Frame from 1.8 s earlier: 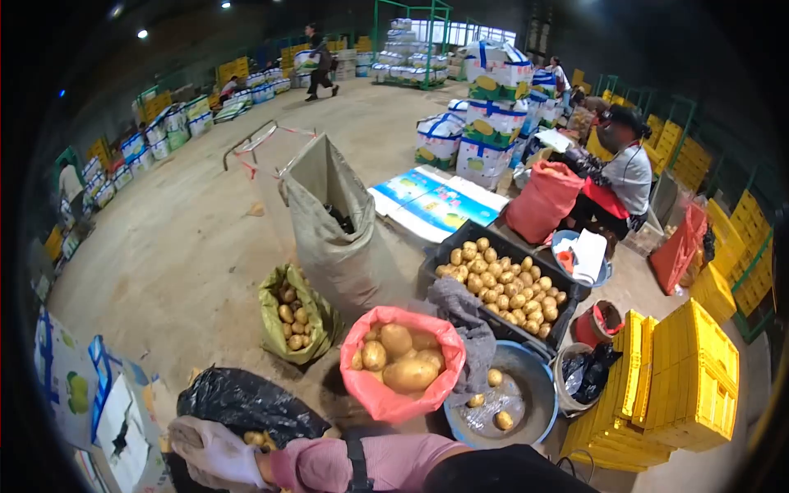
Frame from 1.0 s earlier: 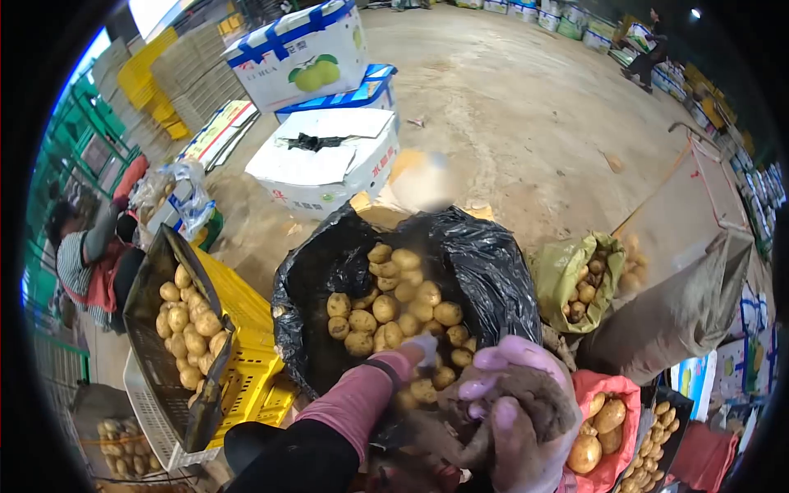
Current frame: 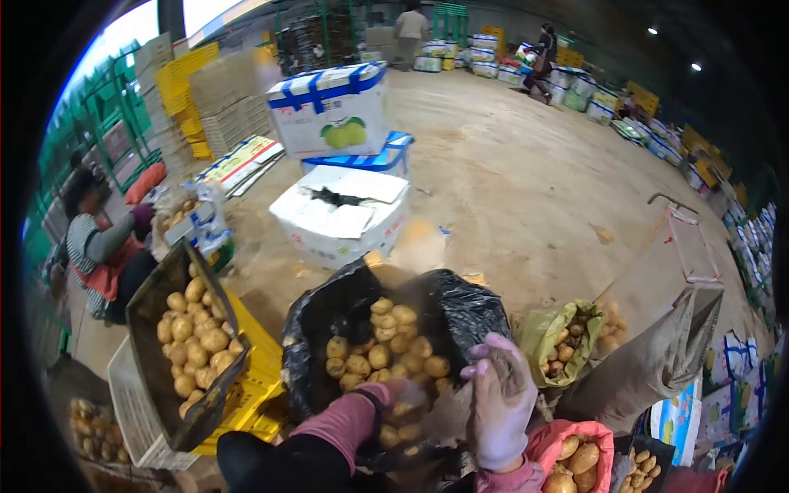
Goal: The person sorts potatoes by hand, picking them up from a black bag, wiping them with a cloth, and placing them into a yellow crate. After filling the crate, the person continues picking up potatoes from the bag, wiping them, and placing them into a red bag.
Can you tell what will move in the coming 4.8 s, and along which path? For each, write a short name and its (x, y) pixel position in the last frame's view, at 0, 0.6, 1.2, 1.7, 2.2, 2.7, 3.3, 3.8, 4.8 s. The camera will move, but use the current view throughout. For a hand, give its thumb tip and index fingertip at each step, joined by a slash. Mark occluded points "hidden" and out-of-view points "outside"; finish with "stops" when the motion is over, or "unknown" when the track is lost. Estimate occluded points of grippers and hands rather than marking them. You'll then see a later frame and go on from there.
gray-brown wiping cloth: (454, 413) (367, 404) (315, 369) (337, 375) (347, 384) (379, 392) (398, 437) (423, 464) (424, 374)
large round potato: (404, 401) (305, 346) (319, 325) (316, 347) (315, 346) (297, 360) (141, 443) (150, 415) hidden
left hand: (420, 409)/(414, 399) (259, 320)/(306, 323) (316, 328)/(319, 312) (266, 320)/(310, 311) (276, 314)/(320, 320) (232, 343)/(280, 335) (127, 442)/(134, 433) (167, 437)/(162, 435) (279, 369)/(288, 355)
right hand: (483, 363)/(493, 338) (376, 354)/(385, 328) (316, 340)/(324, 315) (331, 348)/(348, 309) (355, 345)/(361, 322) (386, 328)/(403, 310) (395, 391)/(402, 375) (437, 429)/(442, 414) (466, 338)/(424, 331)

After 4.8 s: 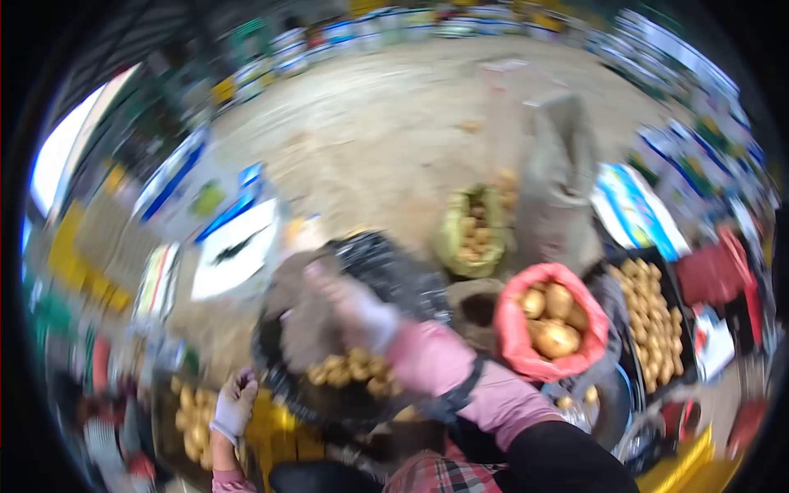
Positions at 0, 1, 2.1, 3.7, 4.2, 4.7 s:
gray-brown wiping cloth: (306, 308) (356, 298) (283, 335) (292, 280) (295, 304) (267, 344)
oval yellow potato: hidden hidden (271, 358) (248, 352) (253, 352) (235, 368)
left hand: (253, 385)/(253, 373) (345, 316)/(345, 314) (281, 357)/(281, 336) (229, 346)/(248, 330) (231, 348)/(252, 333) (224, 358)/(233, 347)
right hand: (309, 267)/(288, 282) (320, 286)/(316, 288) (284, 332)/(277, 318) (292, 261)/(298, 244) (293, 287)/(288, 279) (261, 333)/(251, 321)

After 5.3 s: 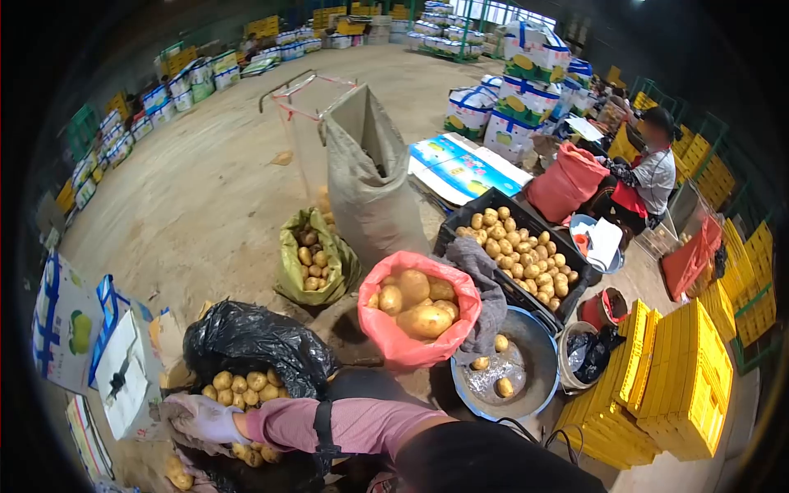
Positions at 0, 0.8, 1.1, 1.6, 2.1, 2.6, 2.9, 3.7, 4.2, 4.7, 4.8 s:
gray-brown wiping cloth: (187, 422) (258, 224) (208, 329) (210, 433) (209, 438) (209, 427) (210, 386) (211, 407) (216, 398) (181, 476) outside
oval yellow potato: (179, 473) (177, 462) (176, 456) (182, 460) (189, 464) (195, 468) (181, 468) (209, 465) (210, 465) outside outside
left hand: (164, 479)/(171, 456) (169, 457)/(175, 436) (178, 451)/(169, 433) (166, 468)/(165, 448) (176, 471)/(173, 450) (171, 464)/(173, 441) (160, 469)/(168, 449) (176, 455)/(199, 441) (184, 458)/(208, 450) outside/(192, 489) outside/(196, 490)
right hand: (179, 424)/(166, 402) (269, 225)/(272, 211) (188, 347)/(180, 324) (202, 473)/(171, 468) (194, 475)/(162, 463) (196, 464)/(161, 446) (165, 420)/(152, 404) (182, 439)/(168, 431) (189, 457)/(174, 444) outside/(173, 464) outside/(184, 484)

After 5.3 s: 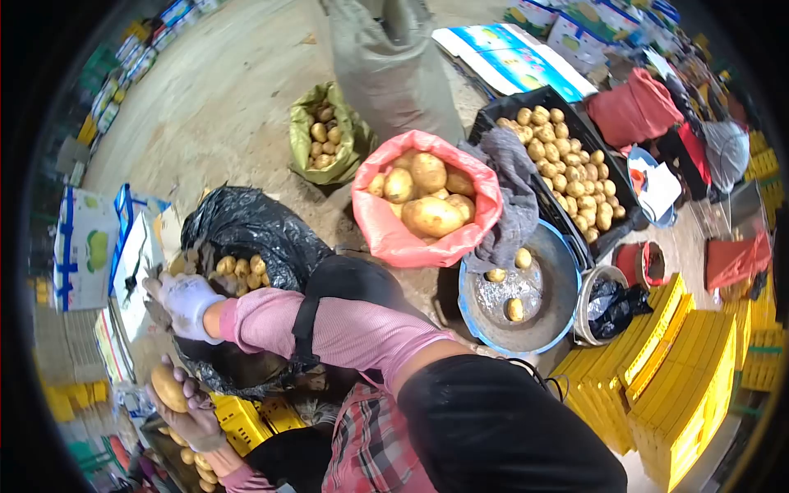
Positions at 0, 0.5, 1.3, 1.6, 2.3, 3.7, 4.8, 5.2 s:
gray-brown wiping cloth: (170, 290) (189, 314) (238, 356) (238, 356) (239, 366) (201, 228) (181, 325) (190, 290)
oval yellow potato: (170, 388) (208, 410) (601, 216) hidden hidden hidden hidden hidden
left hand: (149, 385)/(163, 354) (184, 403)/(196, 387) (196, 389)/(206, 372) (201, 386)/(213, 373) (208, 392)/(218, 382) (267, 300)/(268, 304) (183, 365)/(164, 349) (185, 366)/(152, 346)
right hand: (171, 328)/(152, 283) (228, 399)/(179, 368) (595, 207)/(604, 211) (598, 243)/(601, 239) (569, 230)/(569, 226) (150, 263)/(155, 242) (152, 368)/(137, 354) (153, 328)/(146, 325)

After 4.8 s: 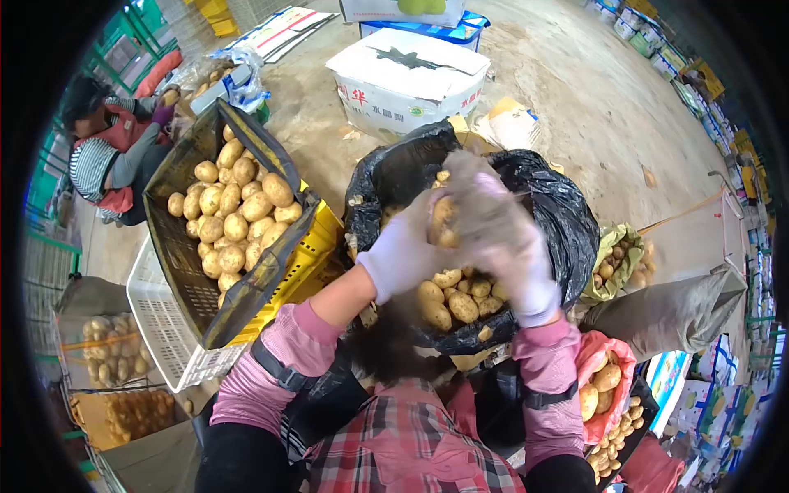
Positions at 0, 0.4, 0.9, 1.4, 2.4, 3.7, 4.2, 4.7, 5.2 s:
gray-brown wiping cloth: (481, 216) (513, 214) (511, 215) (517, 214) (493, 236) (461, 184) (476, 239) (476, 239) (482, 221)
smooth yellow potato: (445, 222) (474, 244) (465, 230) (471, 220) (467, 243) (433, 213) (677, 358) hidden hidden
left hand: (461, 255)/(461, 205) (478, 275)/(484, 203) (484, 269)/(477, 205) (455, 219)/(487, 200) (454, 203)/(468, 207) (439, 204)/(444, 196) (438, 201)/(438, 195) (464, 204)/(465, 202) (548, 279)/(539, 247)
right hand: (483, 235)/(481, 186) (514, 208)/(509, 189) (517, 220)/(514, 198) (535, 223)/(531, 191) (503, 238)/(512, 207) (470, 256)/(489, 209) (680, 363)/(679, 347) (624, 465)/(622, 463) (555, 303)/(547, 263)

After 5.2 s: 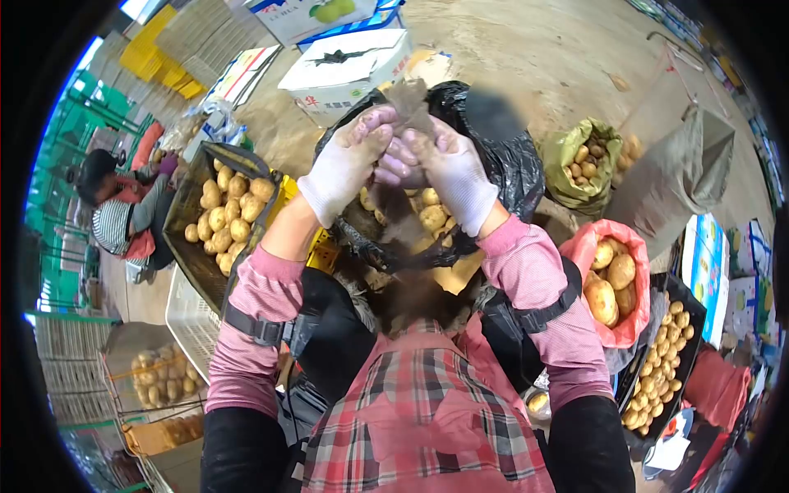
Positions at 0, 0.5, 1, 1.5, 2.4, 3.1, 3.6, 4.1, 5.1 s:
gray-brown wiping cloth: (404, 142) (516, 113) (553, 153) (478, 123) (379, 137) (408, 146) (374, 146) (376, 129) (382, 129)
round potato with dirt patches: hidden hidden hidden (349, 104) hidden (339, 125) (334, 131) (329, 137) (342, 146)
left hand: (390, 126)/(396, 117) (420, 150)/(416, 150) (437, 187)/(436, 189) (325, 89)/(359, 86) (321, 125)/(338, 116) (312, 111)/(335, 120) (319, 124)/(340, 115) (315, 120)/(341, 112) (322, 125)/(350, 118)
right hand: (406, 139)/(400, 121) (514, 96)/(529, 95) (537, 89)/(526, 86) (456, 106)/(461, 90) (330, 133)/(325, 109) (352, 129)/(357, 105) (336, 153)/(323, 117) (338, 137)/(335, 109) (346, 112)/(341, 109)

